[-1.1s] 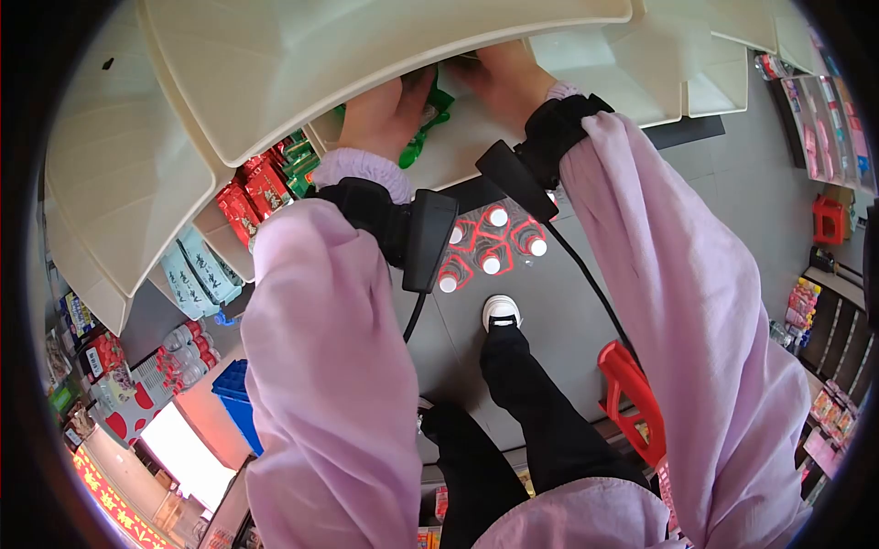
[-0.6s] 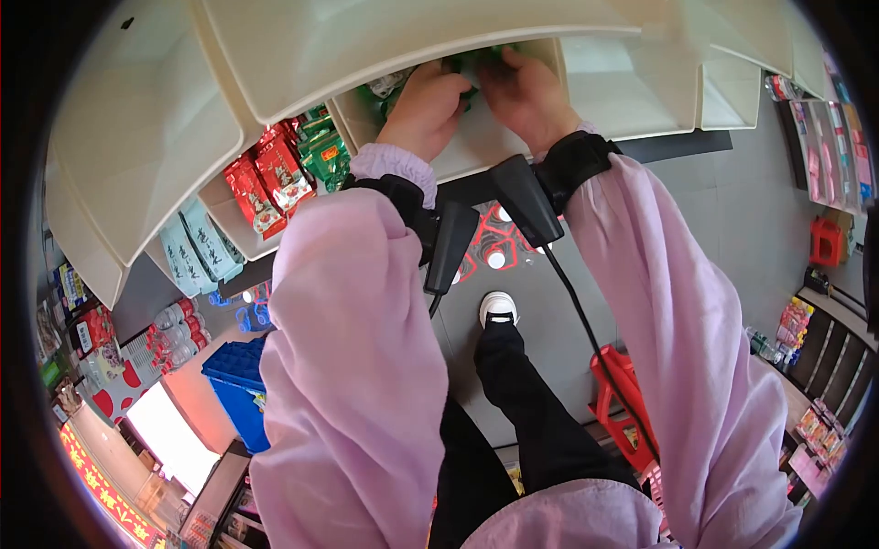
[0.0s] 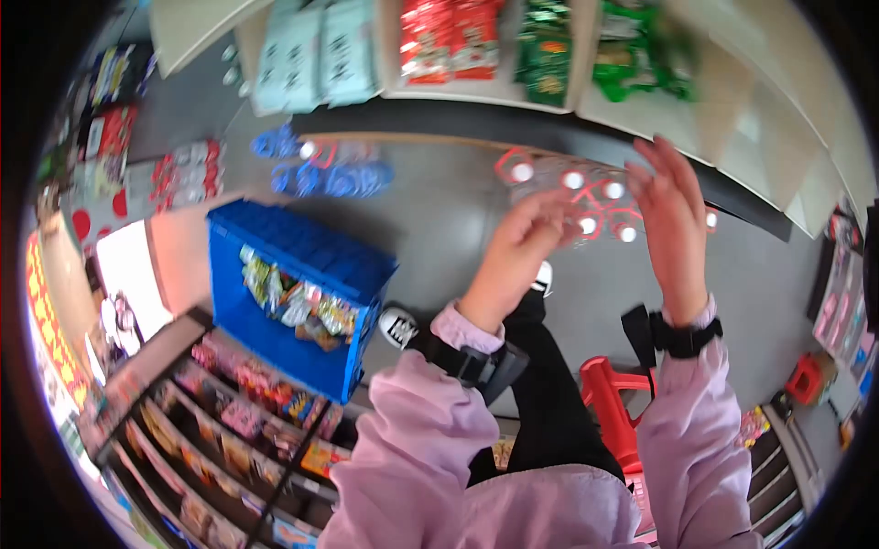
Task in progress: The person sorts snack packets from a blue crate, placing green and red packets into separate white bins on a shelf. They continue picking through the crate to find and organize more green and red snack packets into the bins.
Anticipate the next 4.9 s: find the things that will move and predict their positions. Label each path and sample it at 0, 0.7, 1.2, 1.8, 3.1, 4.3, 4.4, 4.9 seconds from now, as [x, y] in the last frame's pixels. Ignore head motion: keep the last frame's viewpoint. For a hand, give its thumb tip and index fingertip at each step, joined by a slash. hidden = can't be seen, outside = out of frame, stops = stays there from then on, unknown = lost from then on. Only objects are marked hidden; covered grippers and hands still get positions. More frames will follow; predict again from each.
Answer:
left hand: [558, 227]/[565, 194] [311, 357]/[314, 346] [266, 380]/[267, 372] [274, 382]/[277, 374] [272, 341]/[275, 333] [287, 313]/[278, 307] [288, 313]/[280, 305] [306, 324]/[303, 313]
right hand: [662, 179]/[657, 142] [334, 364]/[334, 343] [263, 381]/[264, 371] [275, 377]/[279, 371] [271, 323]/[275, 321] [320, 277]/[323, 274] [318, 276]/[322, 273] [294, 291]/[285, 283]

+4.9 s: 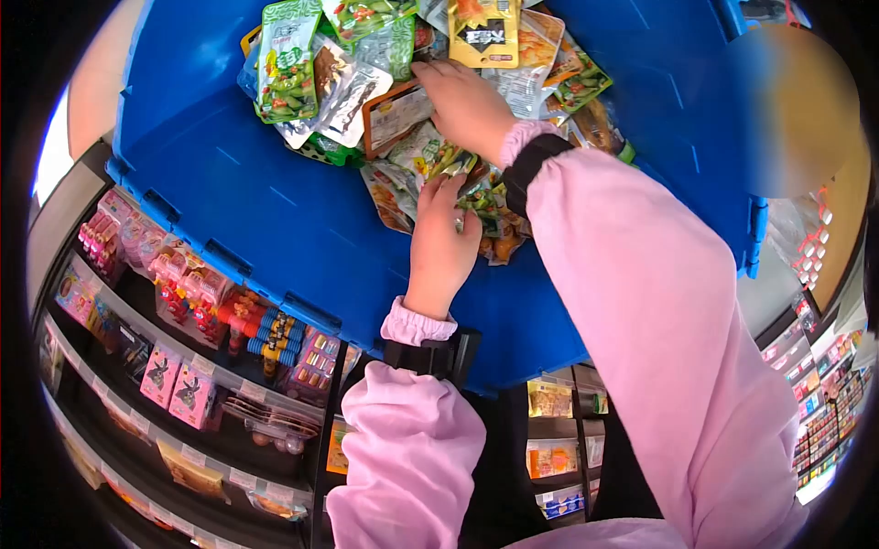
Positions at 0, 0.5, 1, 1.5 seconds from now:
dark green snack packet: [330, 148] [327, 146] [321, 124] [299, 170]
white packet with red label: [519, 91] [489, 98] stops
light green pea packet: [288, 62] [288, 62] [249, 66] [251, 63]
silver foil packet: [353, 102] [353, 102] [286, 78] [318, 91]
orange-edged brown snack packet: [397, 117] [392, 139] [403, 154] [403, 154]
left hand: [464, 210]/[460, 176] [332, 155]/[344, 154] [335, 125]/[346, 122] [321, 168]/[326, 155]
right hand: [436, 102]/[415, 69] [412, 141]/[402, 125] [343, 86]/[317, 50] [367, 115]/[360, 81]

